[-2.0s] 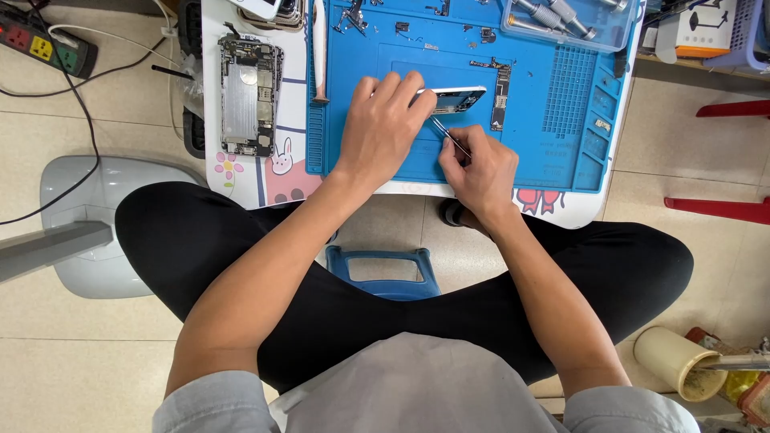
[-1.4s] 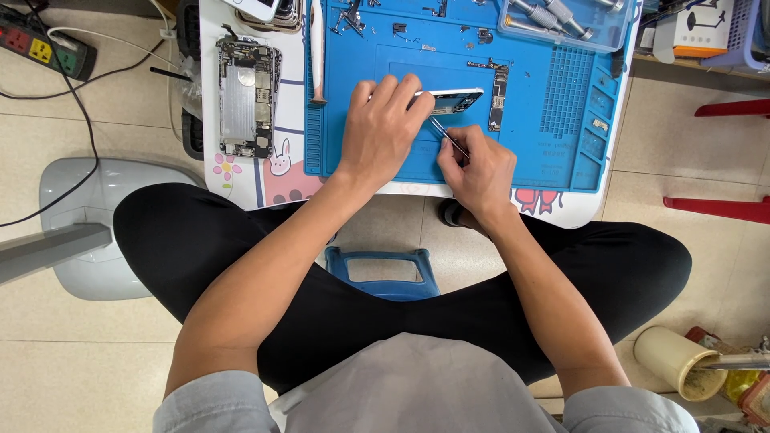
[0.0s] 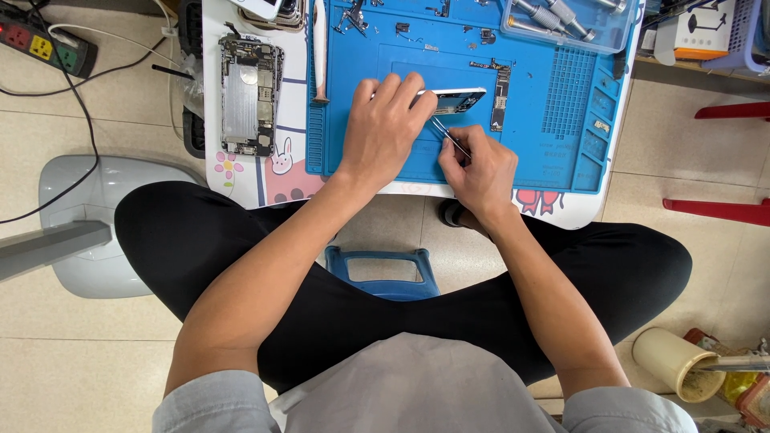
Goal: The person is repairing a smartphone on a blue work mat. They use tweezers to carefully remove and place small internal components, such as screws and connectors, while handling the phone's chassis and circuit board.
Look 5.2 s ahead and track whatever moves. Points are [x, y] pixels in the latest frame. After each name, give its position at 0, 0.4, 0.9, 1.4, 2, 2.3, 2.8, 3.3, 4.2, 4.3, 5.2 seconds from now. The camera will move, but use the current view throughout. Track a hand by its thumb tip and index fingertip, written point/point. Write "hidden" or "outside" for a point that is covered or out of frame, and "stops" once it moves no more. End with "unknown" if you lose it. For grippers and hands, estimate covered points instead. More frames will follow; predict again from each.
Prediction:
curved metal tweezers: [452, 140] [456, 139] [575, 97] outside outside outside outside outside [501, 70] [498, 70] [481, 109]
left hand: [405, 91]/[419, 105] [404, 90]/[418, 105] [409, 105]/[417, 115] [425, 96]/[420, 102] [434, 95]/[425, 88] [433, 93]/[425, 89] [432, 94]/[426, 88] [447, 100]/[427, 90] [429, 86]/[437, 80] stops
right hand: [449, 139]/[454, 139] [455, 140]/[459, 131] [546, 89]/[573, 51] outside outside outside outside outside [471, 70]/[469, 70] [471, 68]/[468, 68] [468, 96]/[462, 100]

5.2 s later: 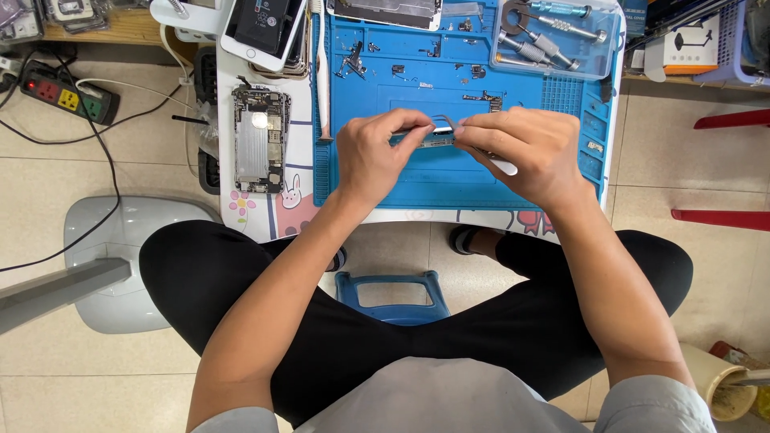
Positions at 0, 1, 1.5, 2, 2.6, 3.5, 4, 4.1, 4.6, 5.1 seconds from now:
curved metal tweezers: [474, 144] [472, 146] [471, 148] [475, 147] [508, 159] [466, 161] stops
left hand: [426, 125]/[429, 122] [425, 124]/[428, 119] [427, 124]/[428, 120] [426, 123]/[428, 118] [425, 150]/[434, 118] [413, 143]/[426, 119] [413, 142]/[427, 119] [403, 129]/[426, 117] stops
right hand: [462, 133]/[456, 138] [461, 137]/[448, 143] [458, 137]/[446, 144] [456, 133]/[448, 141] [486, 150]/[488, 150] [445, 152]/[448, 152] stops

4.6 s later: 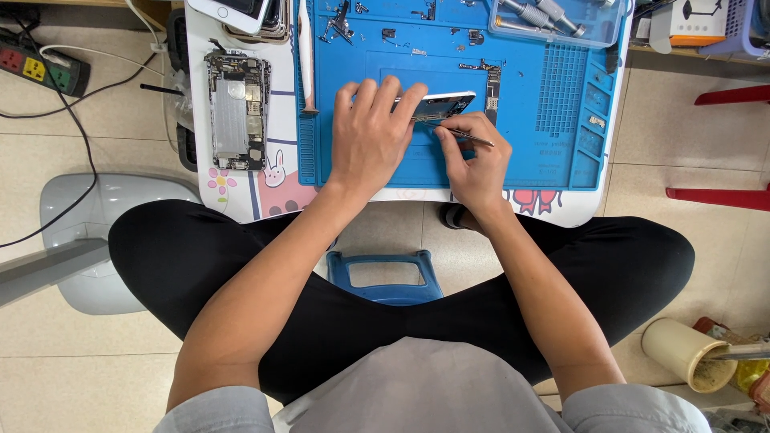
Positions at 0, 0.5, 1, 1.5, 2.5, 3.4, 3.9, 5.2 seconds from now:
curved metal tweezers: [463, 136] [461, 137] [472, 137] [518, 170] [466, 173] stops
silver precision screwdriver: [556, 12] [556, 12] [556, 12] [556, 12] [556, 12] [490, 118] [440, 124] [429, 98]
left hand: [394, 103]/[417, 88] [392, 101]/[417, 89] [393, 103]/[418, 88] [401, 109]/[420, 90] [401, 108]/[418, 90] [408, 118]/[422, 89] [409, 110]/[419, 81] [408, 110]/[418, 79]
right hand: [442, 127]/[443, 126] [440, 128]/[441, 127] [448, 126]/[449, 127] [517, 173]/[516, 171] [579, 12]/[583, 12] [485, 111]/[502, 84] [440, 123]/[444, 110] [436, 98]/[441, 92]

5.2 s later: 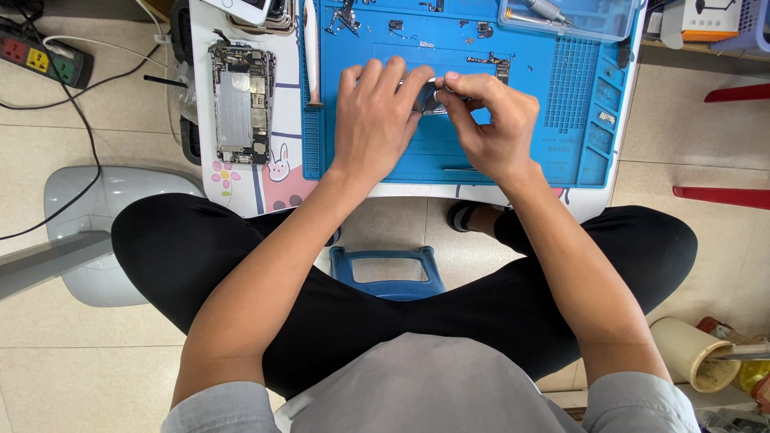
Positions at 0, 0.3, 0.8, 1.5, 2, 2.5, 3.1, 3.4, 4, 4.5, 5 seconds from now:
silver phone chassis: [425, 96] [426, 97] [426, 97] [425, 97] [424, 96] [422, 95] [421, 96] [418, 93] [417, 92] [418, 92] [414, 84]
silver precision screwdriver: [437, 91] [438, 92] [438, 92] [438, 84] [432, 84] [431, 82] [429, 81] [428, 78] [436, 75] [482, 116] hidden
left hand: [415, 104]/[425, 72] [413, 104]/[425, 73] [415, 105]/[425, 72] [413, 98]/[423, 72] [408, 95]/[415, 77] [410, 99]/[418, 76] [411, 103]/[420, 72] [409, 103]/[421, 58] [401, 112]/[413, 53] [402, 110]/[412, 64] [403, 112]/[411, 47]
right hand: [444, 91]/[449, 85] [445, 90]/[450, 84] [444, 90]/[450, 86] [428, 87]/[441, 80] [432, 84]/[438, 81] [432, 79]/[439, 81] [427, 74]/[443, 77] [418, 69]/[442, 75] [426, 68]/[443, 61] [462, 110]/[453, 109] [426, 112]/[421, 112]

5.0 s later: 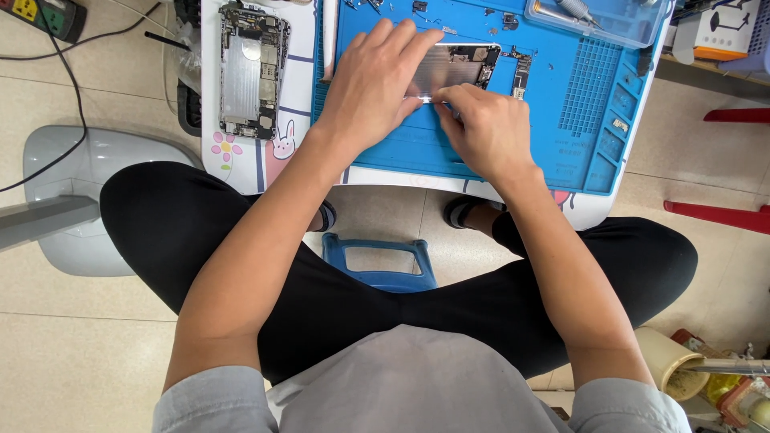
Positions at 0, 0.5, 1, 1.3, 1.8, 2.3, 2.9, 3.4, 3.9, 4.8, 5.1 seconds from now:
silver phone chassis: [434, 71] [433, 69] [434, 72] [436, 73] [444, 83] [447, 90] [445, 81] [446, 82] [443, 84] [458, 85] [458, 84]
curved metal tweezers: [491, 163] [491, 163] [491, 163] [491, 163] [491, 163] [491, 163] [491, 163] [491, 163] [491, 163] [644, 172] [688, 14]
silver precision screwdriver: hidden hidden hidden hidden hidden hidden [618, 107] [636, 3] [611, 6] outside outside
left hand: [419, 99]/[437, 30] [422, 98]/[436, 27] [418, 96]/[438, 31] [420, 99]/[438, 33] [415, 85]/[438, 55] [408, 75]/[438, 66] [433, 85]/[439, 55] [435, 90]/[442, 60] [434, 94]/[439, 61] [441, 84]/[458, 57] [447, 84]/[456, 59]
right hand: [443, 101]/[438, 101] [443, 95]/[446, 101] [445, 96]/[448, 105] [442, 96]/[444, 103] [460, 117]/[440, 112] [460, 125]/[444, 114] [622, 93]/[634, 93] outside [614, 3]/outside [558, 161]/[558, 161] [568, 38]/[573, 29]

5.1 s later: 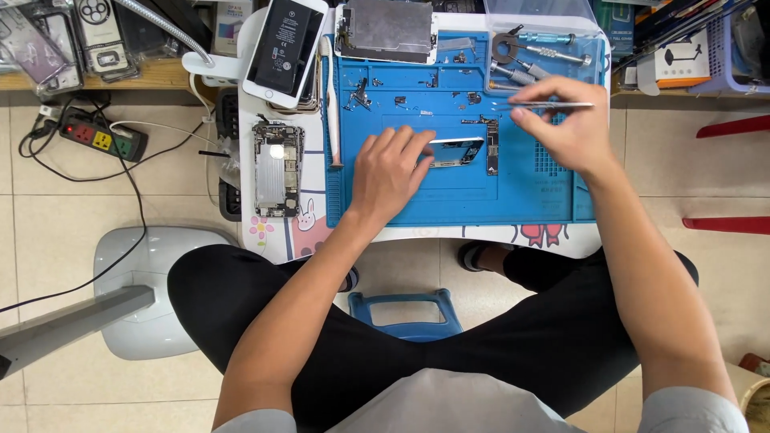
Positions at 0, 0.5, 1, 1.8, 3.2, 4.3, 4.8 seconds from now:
curved metal tweezers: [547, 105] [484, 67] [482, 63] [494, 62] [493, 64] [494, 62] [516, 63]
right hand: [513, 108]/[515, 101] [470, 72]/[466, 68] [464, 67]/[464, 66] [483, 75]/[476, 70] [481, 73]/[473, 72] [480, 72]/[473, 71] [492, 68]/[491, 68]

